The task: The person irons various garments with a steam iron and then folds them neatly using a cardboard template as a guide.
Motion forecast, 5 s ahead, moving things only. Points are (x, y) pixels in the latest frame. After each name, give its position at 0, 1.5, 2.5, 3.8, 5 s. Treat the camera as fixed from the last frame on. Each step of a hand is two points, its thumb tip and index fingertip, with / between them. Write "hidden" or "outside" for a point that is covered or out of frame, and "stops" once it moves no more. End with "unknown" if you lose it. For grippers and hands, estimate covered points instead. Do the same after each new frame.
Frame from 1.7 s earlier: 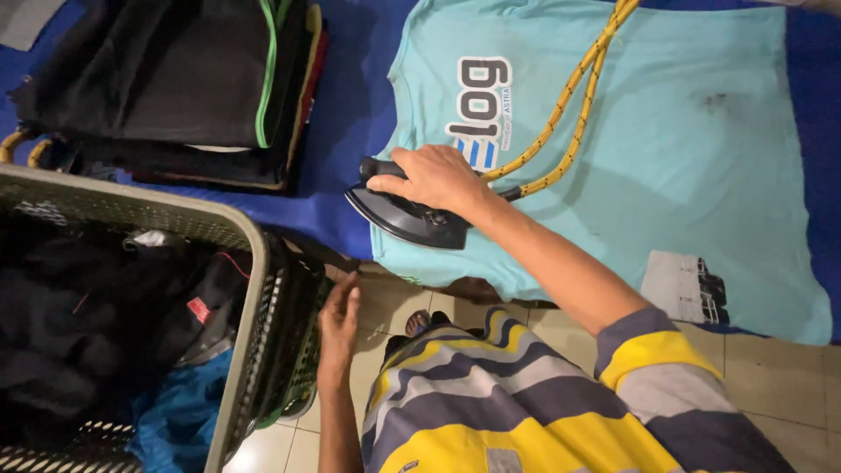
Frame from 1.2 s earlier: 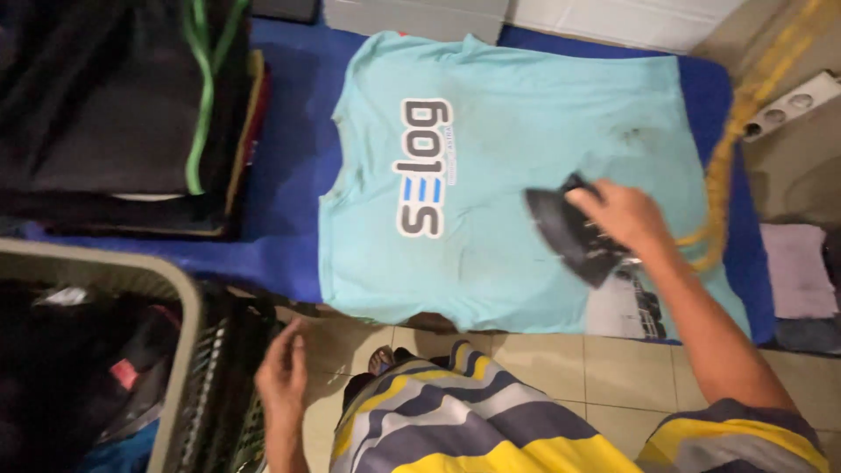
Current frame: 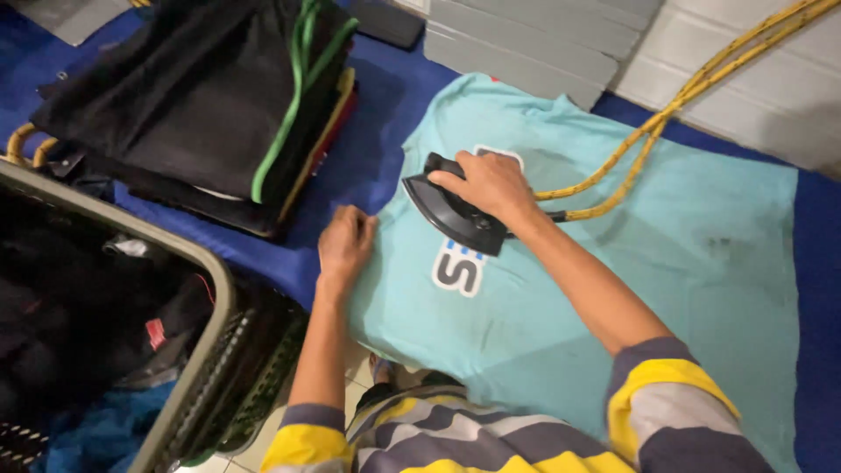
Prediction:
black steam iron: (457, 210) (696, 202) (563, 283) outside outside
light turquoise printed T-shirt: (578, 269) (578, 269) (578, 269) (578, 269) (560, 253)
left hand: (374, 221)/(363, 223) (374, 228)/(367, 233) (366, 220)/(354, 225) (353, 216)/(342, 219) (444, 238)/(434, 208)
right hand: (429, 178)/(467, 182) (717, 145)/(740, 166) (582, 259)/(611, 265) outside (735, 345)/(763, 324)

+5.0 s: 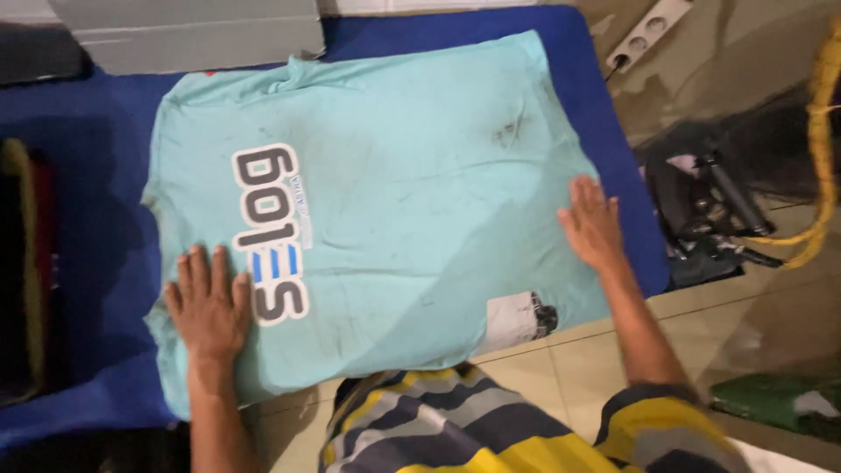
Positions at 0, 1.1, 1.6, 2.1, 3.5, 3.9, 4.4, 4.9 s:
light turquoise printed T-shirt: (381, 217) (389, 228) (397, 217) (419, 216) (419, 216) (419, 216) (419, 216) (394, 215)
gray cardboard folding template: (197, 29) (197, 29) (197, 29) outside (299, 226) (310, 225) (316, 173) (316, 173)
left hand: (250, 276)/(226, 249) (267, 140)/(252, 116) (261, 127)/(251, 105) (227, 181)/(215, 153) (165, 305)/(118, 280) (89, 379)/(65, 354) (207, 442)/(196, 417) (297, 423)/(292, 401)
right hand: (564, 209)/(574, 180) (511, 67)/(513, 42) (490, 46)/(492, 28) outside (320, 286)/(305, 254) (322, 294)/(306, 262) (414, 280)/(399, 256) (554, 363)/(570, 323)

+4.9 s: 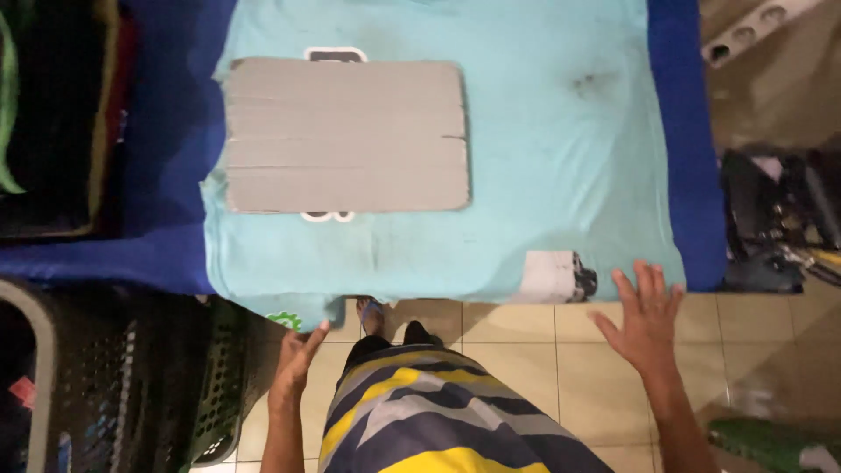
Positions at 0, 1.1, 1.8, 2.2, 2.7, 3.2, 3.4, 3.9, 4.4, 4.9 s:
light turquoise printed T-shirt: (447, 151) (461, 128) (441, 145) (452, 126) (464, 119) (439, 107) (447, 115) (440, 113) (440, 112) (422, 109)
left hand: (327, 325)/(321, 309) (236, 78)/(230, 54) (397, 109)/(388, 103) (401, 115)/(394, 106) (399, 114)/(393, 110) (325, 168)/(322, 157) (324, 172)/(315, 154) (323, 167)/(308, 150) (314, 161)/(313, 132) (320, 174)/(316, 135)
right hand: (590, 314)/(617, 274) (662, 142)/(672, 134) (663, 131)/(672, 140) (556, 90)/(562, 76) (430, 103)/(433, 90) (421, 115)/(422, 79) (423, 117)/(424, 81) (347, 133)/(332, 103) (381, 69)/(403, 72) (373, 146)/(350, 160)

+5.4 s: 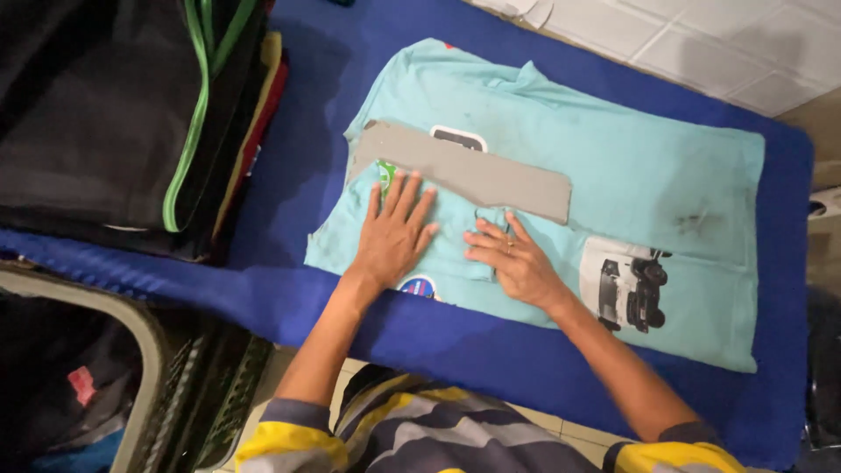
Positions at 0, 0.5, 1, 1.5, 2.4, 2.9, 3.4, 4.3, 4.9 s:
light turquoise printed T-shirt: (545, 217) (545, 209) (557, 216) (562, 202) (567, 231) (561, 256) (561, 258) (564, 260) (530, 245)
left hand: (436, 224)/(435, 189) (441, 234)/(438, 196) (374, 183)/(388, 168) (364, 148)/(377, 132) (402, 125)/(418, 109) (363, 230)/(393, 216) (375, 232)/(385, 224) (389, 230)/(385, 216) (375, 252)/(380, 245)
right hand: (493, 250)/(466, 251) (541, 220)/(521, 212) (471, 259)/(463, 223) (561, 224)/(554, 192) (788, 238)/(792, 226) (799, 310)/(776, 287) (697, 254)/(717, 229) (514, 246)/(523, 244) (530, 241)/(529, 239)

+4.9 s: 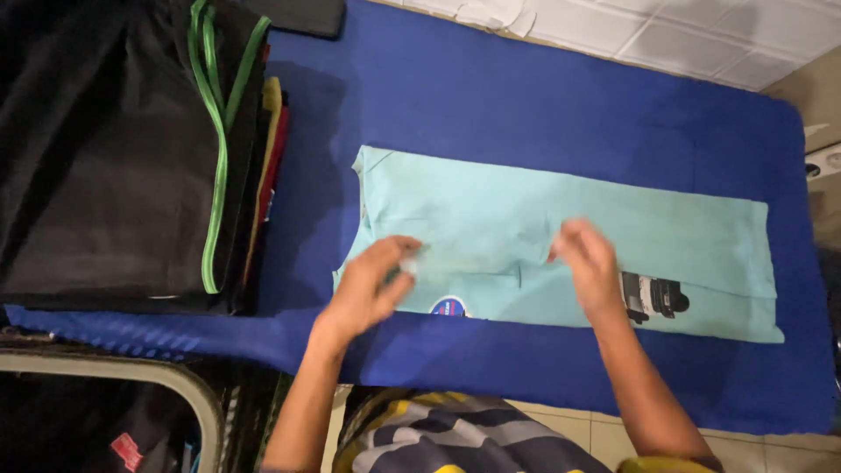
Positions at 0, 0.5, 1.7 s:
left hand: (409, 274)/(413, 266) (400, 253)/(404, 240) (429, 183)/(418, 147)
right hand: (556, 243)/(554, 240) (533, 240)/(529, 234) (460, 251)/(456, 219)

